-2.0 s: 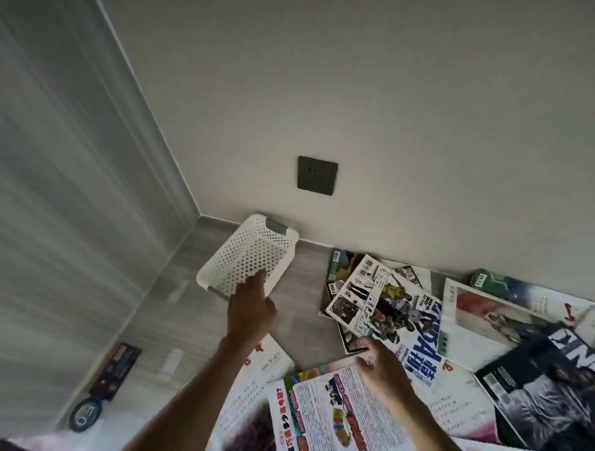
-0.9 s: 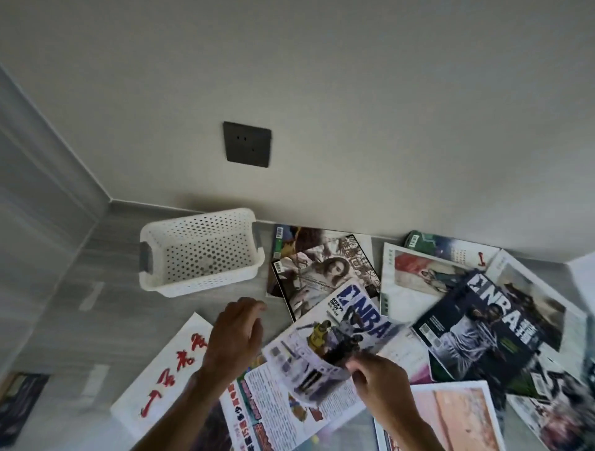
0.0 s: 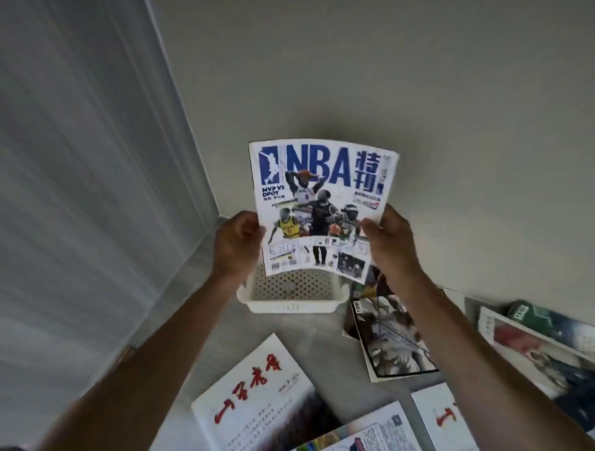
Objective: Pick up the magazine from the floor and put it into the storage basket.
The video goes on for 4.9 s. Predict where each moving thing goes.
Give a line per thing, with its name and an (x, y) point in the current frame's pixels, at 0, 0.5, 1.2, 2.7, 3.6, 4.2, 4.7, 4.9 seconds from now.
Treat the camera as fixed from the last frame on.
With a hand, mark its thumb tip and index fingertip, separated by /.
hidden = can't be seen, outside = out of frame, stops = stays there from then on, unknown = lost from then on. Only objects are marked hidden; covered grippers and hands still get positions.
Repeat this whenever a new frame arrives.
white NBA magazine with blue title: (321, 206) (293, 246) (294, 249) hidden hidden hidden hidden hidden
white and brown magazine with red calligraphy: (265, 405) (265, 405) (272, 434) (290, 249) (262, 216) stops
magazine with red title and sunset cover: (372, 435) (372, 435) (372, 435) (372, 435) outside (323, 384) (300, 239) (299, 253)
left hand: (263, 229)/(266, 227) (245, 259)/(252, 256) (237, 447)/(221, 434) (244, 258)/(249, 248) (343, 423)/(355, 413) (278, 386)/(288, 388) (258, 238)/(266, 243) (261, 272)/(266, 264)
right hand: (359, 225)/(354, 206) (332, 251)/(329, 242) (314, 430)/(316, 406) (339, 255)/(339, 248) outside (363, 384)/(358, 377) (335, 232)/(338, 231) (347, 277)/(353, 263)

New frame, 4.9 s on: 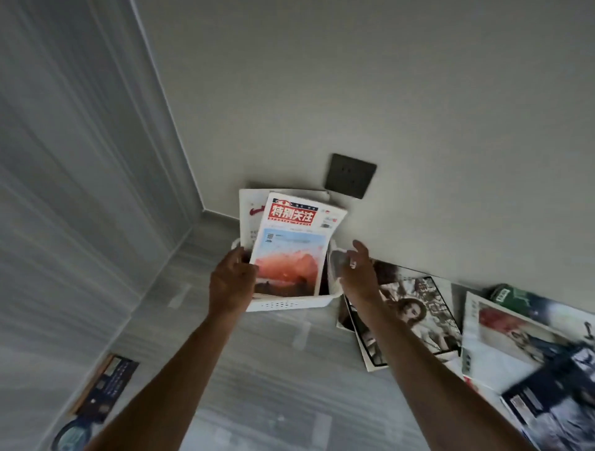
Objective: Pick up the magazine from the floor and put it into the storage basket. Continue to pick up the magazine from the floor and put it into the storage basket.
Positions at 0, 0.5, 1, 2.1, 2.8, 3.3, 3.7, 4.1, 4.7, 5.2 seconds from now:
black-bordered magazine with woman surrounded by hands: (409, 318) (401, 331) (357, 406) (281, 223) (274, 241) (274, 241) (274, 241) (274, 241) (274, 241) hidden
magazine with red title and peach field cover: outside outside outside outside outside outside outside (391, 393) (290, 231) (286, 246)
left hand: (255, 269)/(259, 260) (337, 376)/(346, 377) (332, 396)/(330, 396) (239, 239)/(246, 236) (419, 448)/(414, 437) outside (485, 450)/(447, 372) (340, 411)/(338, 383) (248, 240)/(254, 236) (359, 406)/(364, 389)
right hand: (341, 270)/(346, 255) (390, 373)/(380, 360) outside/(384, 450) (318, 230)/(309, 230) outside outside (530, 450)/outside (413, 400)/(406, 385) (329, 236)/(323, 233) outside/(410, 426)

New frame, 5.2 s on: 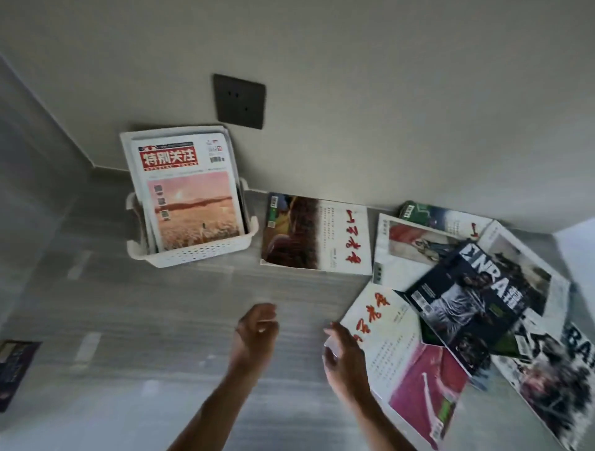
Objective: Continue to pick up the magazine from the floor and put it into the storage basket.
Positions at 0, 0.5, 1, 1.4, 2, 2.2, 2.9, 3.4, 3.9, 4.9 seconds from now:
white and magenta magazine with red calligraphy: (406, 358) (424, 353) (400, 328) (274, 261) (176, 183) (184, 200) (193, 204) stops
white and brown magazine with red calligraphy: (317, 233) (317, 233) (317, 233) (317, 233) (317, 233) (317, 233) (321, 236) (334, 312) (330, 319) (187, 189)
left hand: (279, 328)/(282, 312) (352, 345)/(342, 333) (357, 331)/(362, 318) (200, 266)/(210, 253) (186, 250)/(185, 226) (190, 269)/(195, 257) (184, 272)/(186, 266) (295, 316)/(282, 292) (295, 301)/(285, 284) (134, 219)/(134, 218)
right hand: (328, 357)/(328, 334) (393, 384)/(404, 364) (390, 306)/(395, 285) (314, 261)/(309, 251) (227, 238)/(224, 224) (231, 282)/(225, 256) (313, 271)/(308, 267) (355, 354)/(353, 351) (362, 361)/(361, 343) (233, 184)/(224, 183)

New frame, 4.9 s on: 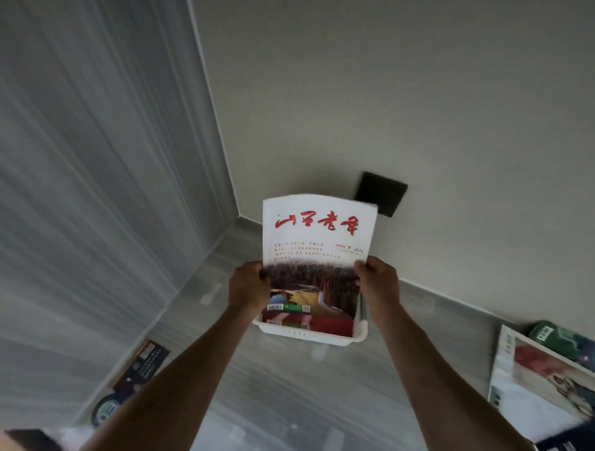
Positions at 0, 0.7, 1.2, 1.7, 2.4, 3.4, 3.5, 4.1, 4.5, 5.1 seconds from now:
navy NBA magazine with Wolves player: outside outside outside outside (380, 377) (312, 266) (312, 266) (302, 259) stops
left hand: (272, 273)/(270, 272) outside outside outside (351, 392)/(356, 392) (288, 290)/(283, 266) (328, 336)/(324, 309) outside outside outside
right hand: (358, 263)/(350, 260) outside outside outside (463, 434)/(462, 430) (375, 303)/(371, 305) (402, 361)/(397, 361) outside outside outside

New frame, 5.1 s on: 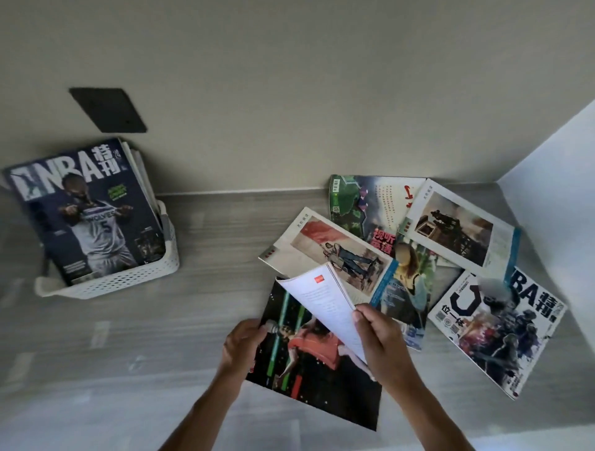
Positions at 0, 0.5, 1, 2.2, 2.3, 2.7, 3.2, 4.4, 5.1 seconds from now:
green and black NBA magazine with blue title: (318, 349) (245, 334) (212, 306) (90, 216) stops
red calligraphy magazine with purple night scene and painting on back: (330, 256) (330, 256) (330, 256) (330, 256) (330, 256) (329, 262) (283, 335) (192, 319) (66, 190)
left hand: (265, 327)/(260, 324) (203, 334)/(218, 339) (157, 317)/(155, 292) (149, 284)/(158, 262) (179, 287)/(185, 265) (219, 321)/(227, 303) (224, 346)/(206, 321) (155, 345)/(165, 337) outside
right hand: (350, 313)/(348, 324) (233, 384)/(221, 356) (239, 308)/(243, 320) (256, 287)/(266, 263) (288, 295)/(305, 266) (320, 295)/(322, 281) (290, 334)/(298, 319) (235, 325)/(248, 292) (102, 185)/(103, 178)

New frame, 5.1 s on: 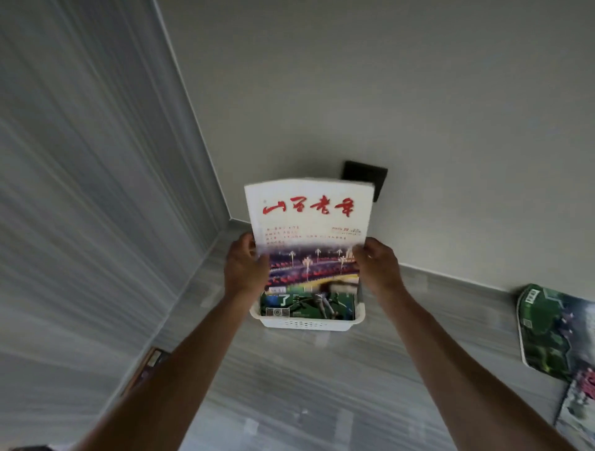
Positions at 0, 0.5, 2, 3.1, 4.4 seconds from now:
white perforated storage basket: (307, 323) (320, 366) (331, 392) (337, 405) (414, 416)
white NBA magazine with blue title: hidden hidden (352, 265) (347, 249) (421, 268)
red calligraphy magazine with purple night scene and painting on back: (310, 237) (319, 294) (344, 321) (339, 332) (405, 355)
magazine with pink title and woman in blue: (578, 409) (578, 409) (578, 409) (578, 409) outside
left hand: (268, 252)/(263, 235) (313, 382)/(312, 351) (313, 345)/(306, 311) (288, 379)/(280, 349) outside/(576, 450)
right hand: (353, 246)/(351, 238) (336, 402)/(336, 362) (367, 349)/(379, 320) (382, 381)/(382, 385) outside

